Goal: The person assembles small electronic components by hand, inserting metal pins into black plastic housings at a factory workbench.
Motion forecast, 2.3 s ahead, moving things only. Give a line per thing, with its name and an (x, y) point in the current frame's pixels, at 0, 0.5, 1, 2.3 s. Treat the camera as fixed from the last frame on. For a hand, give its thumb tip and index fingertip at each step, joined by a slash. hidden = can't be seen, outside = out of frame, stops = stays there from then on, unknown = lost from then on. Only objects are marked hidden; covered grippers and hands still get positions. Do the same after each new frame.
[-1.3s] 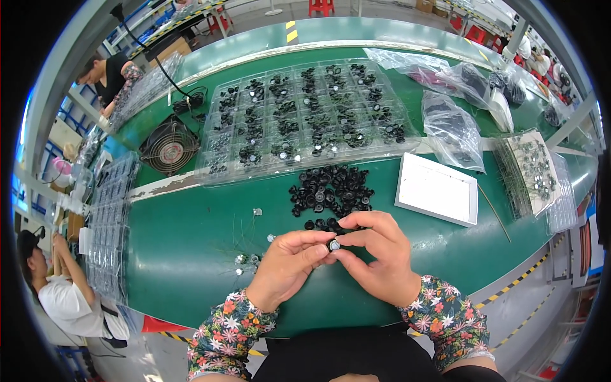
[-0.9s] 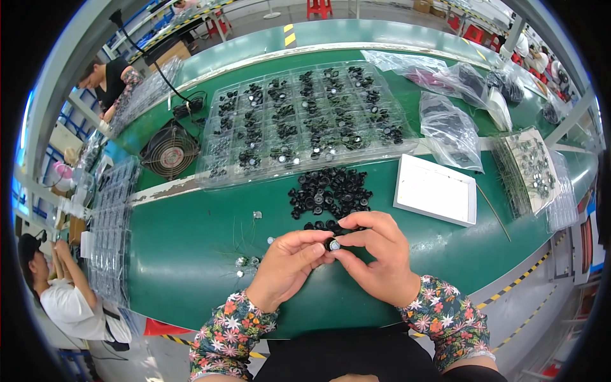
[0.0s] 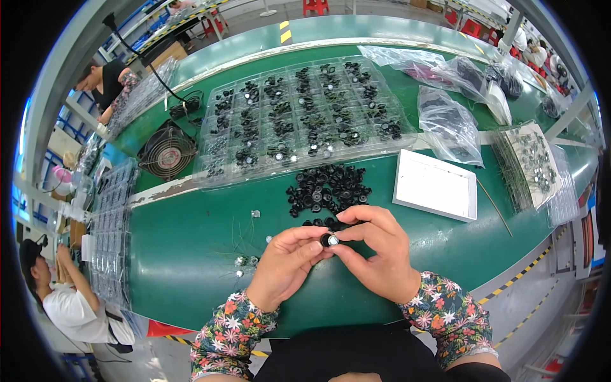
right hand: (341, 248)/(347, 238) (340, 250)/(347, 240) (341, 253)/(347, 242) (329, 258)/(347, 241)

